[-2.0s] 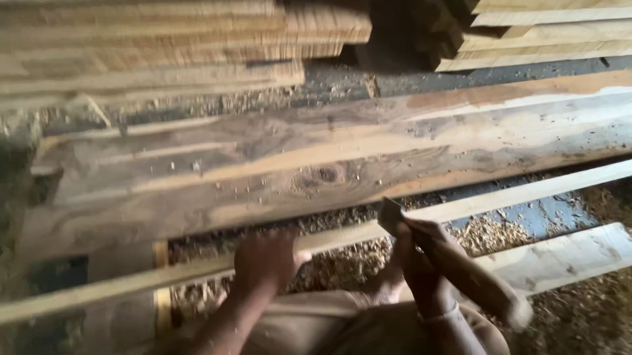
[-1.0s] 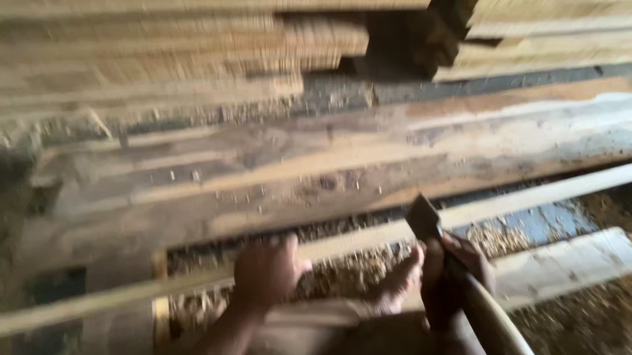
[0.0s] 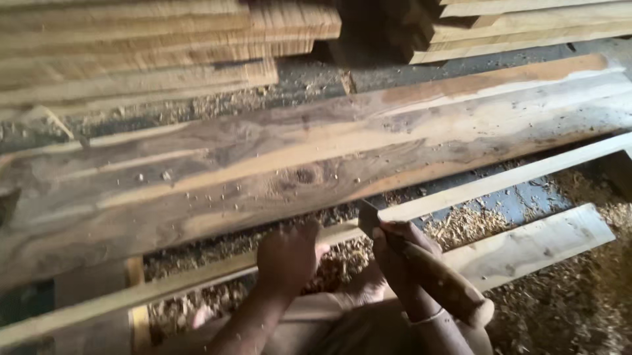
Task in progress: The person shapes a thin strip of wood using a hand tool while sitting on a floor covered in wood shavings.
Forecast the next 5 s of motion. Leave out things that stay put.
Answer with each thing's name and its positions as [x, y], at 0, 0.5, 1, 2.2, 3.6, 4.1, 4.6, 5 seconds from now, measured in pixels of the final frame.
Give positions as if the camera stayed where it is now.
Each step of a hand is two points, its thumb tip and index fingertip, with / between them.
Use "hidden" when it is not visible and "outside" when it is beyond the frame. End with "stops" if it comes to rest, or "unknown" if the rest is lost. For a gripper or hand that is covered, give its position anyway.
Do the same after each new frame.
wide chisel with wooden handle: [425, 264] [423, 281] [433, 273] [445, 266] [470, 288] [465, 281] [472, 283] [456, 279]
left hand: [325, 252]/[312, 234] [325, 255]/[315, 240] [320, 248]/[316, 232] [314, 245]/[312, 235] [330, 260]/[313, 242] [325, 246]/[314, 230] [321, 249]/[315, 222] [326, 260]/[315, 231]
right hand: [400, 242]/[403, 231] [381, 245]/[389, 238] [387, 243]/[390, 234] [411, 234]/[416, 230] [419, 239]/[427, 233] [411, 230]/[417, 227] [430, 226]/[437, 222] [426, 239]/[434, 235]

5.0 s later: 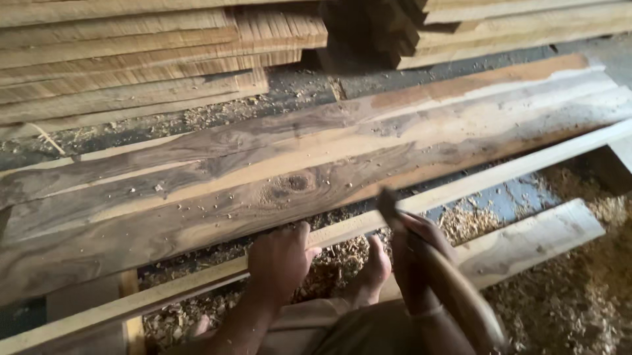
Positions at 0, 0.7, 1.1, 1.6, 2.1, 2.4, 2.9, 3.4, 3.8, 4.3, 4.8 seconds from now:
wide chisel with wooden handle: [440, 270] [453, 270] [435, 253] [451, 285] [387, 283] [392, 290] [390, 281] [394, 285] [402, 282] [393, 281] [404, 284]
left hand: [316, 256]/[304, 229] [317, 252]/[301, 236] [311, 240]/[304, 212] [265, 274]/[249, 246] [293, 252]/[277, 246] [296, 268]/[276, 251] [295, 253]/[280, 250] [294, 254]/[278, 252] [292, 258]/[274, 247] [299, 264]/[278, 242] [293, 259]/[273, 251]
right hand: [411, 232]/[418, 228] [420, 225]/[426, 220] [394, 216]/[399, 210] [388, 243]/[396, 238] [344, 251]/[350, 244] [345, 258]/[353, 249] [348, 250]/[354, 241] [357, 256]/[363, 250] [365, 250]/[369, 242] [356, 244]/[362, 236] [360, 250]/[365, 239]

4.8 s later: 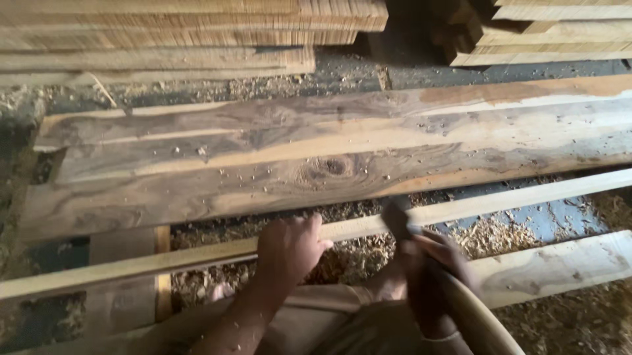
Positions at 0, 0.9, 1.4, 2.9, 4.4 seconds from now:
wide chisel with wooden handle: [450, 284] [444, 276] [459, 280] [478, 281] [471, 279]
right hand: [405, 244]/[413, 233] [399, 231]/[406, 225] [404, 219]/[413, 212] [427, 232]/[434, 223] [424, 230]/[433, 225]

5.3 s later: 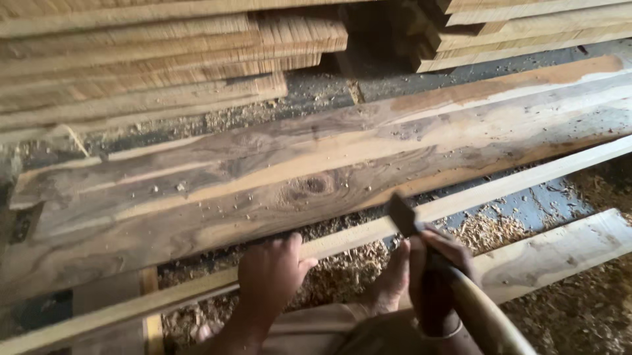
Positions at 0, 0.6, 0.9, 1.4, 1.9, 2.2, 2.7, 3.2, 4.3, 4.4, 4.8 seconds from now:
wide chisel with wooden handle: [458, 280] [456, 261] [459, 277] [477, 275] [484, 279] [472, 280] [478, 279] [478, 281] [466, 269] [463, 282] [397, 288]
left hand: [316, 262]/[296, 239] [313, 270]/[294, 250] [312, 263]/[294, 244] [312, 263]/[291, 245] [314, 263]/[293, 243] [315, 262]/[292, 242] [314, 264]/[289, 253] [314, 262]/[289, 250] [284, 276]/[261, 261] [268, 276]/[246, 258] [301, 266]/[280, 252]
right hand: [402, 234]/[411, 227] [418, 234]/[426, 228] [410, 237]/[416, 230] [412, 227]/[421, 222] [419, 231]/[427, 222] [417, 230]/[427, 225] [423, 226]/[433, 223] [424, 226]/[434, 224] [415, 240]/[423, 235] [411, 239]/[421, 234] [376, 258]/[386, 255]

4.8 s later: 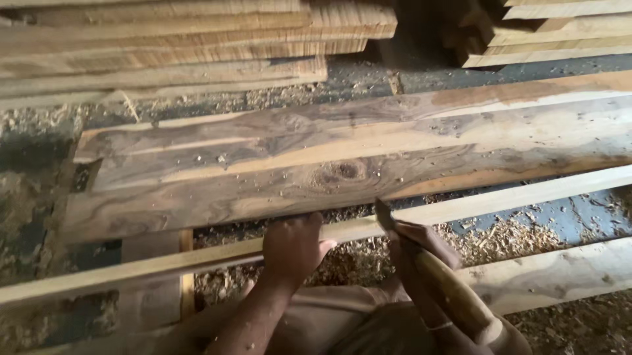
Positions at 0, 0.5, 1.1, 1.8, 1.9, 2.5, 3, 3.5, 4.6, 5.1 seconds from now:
wide chisel with wooden handle: [434, 270] [444, 272] [465, 267] [459, 272] [474, 277] [469, 281] [437, 275] [428, 272] [487, 275] [479, 255]
left hand: [334, 242]/[315, 226] [335, 243]/[317, 224] [331, 239]/[313, 225] [335, 244]/[315, 227] [336, 243]/[315, 226] [332, 245]/[314, 223] [333, 244]/[313, 226] [334, 241]/[318, 217] [334, 241]/[316, 221] [353, 250]/[337, 221]
right hand: [415, 240]/[427, 238] [404, 240]/[412, 235] [425, 229]/[435, 225] [441, 240]/[441, 234] [427, 237]/[433, 230] [423, 243]/[432, 231] [396, 244]/[405, 235] [396, 243]/[403, 232] [434, 235]/[442, 228] [423, 225]/[436, 223]

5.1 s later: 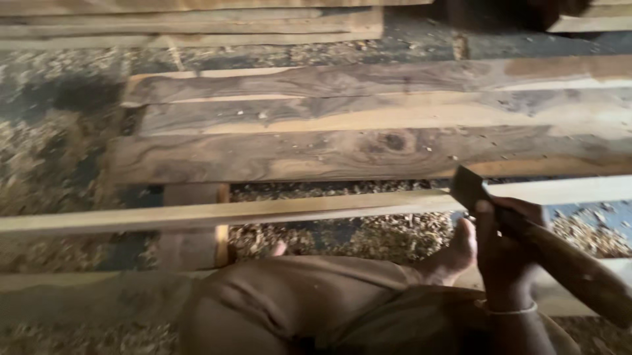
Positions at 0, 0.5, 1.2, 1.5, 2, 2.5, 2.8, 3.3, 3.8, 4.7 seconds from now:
wide chisel with wooden handle: [545, 247] [565, 284] [556, 285] [543, 283] [544, 277] [551, 267] [545, 263] [577, 276] [587, 275] [594, 272]
left hand: [395, 225]/[381, 193] [413, 220]/[401, 177] [395, 216]/[381, 189] [396, 213]/[382, 188] [388, 214]/[387, 191] [385, 212]/[378, 194] [396, 211]/[383, 190] [391, 210]/[383, 187] [393, 209]/[387, 178] [396, 209]/[382, 175]
right hand: [480, 207]/[496, 206] [511, 211]/[522, 213] [508, 214]/[517, 209] [477, 211]/[487, 206] [495, 217]/[502, 215] [508, 211]/[520, 205] [489, 206]/[497, 202] [515, 208]/[529, 206] [532, 204]/[542, 200] [534, 202]/[547, 200]

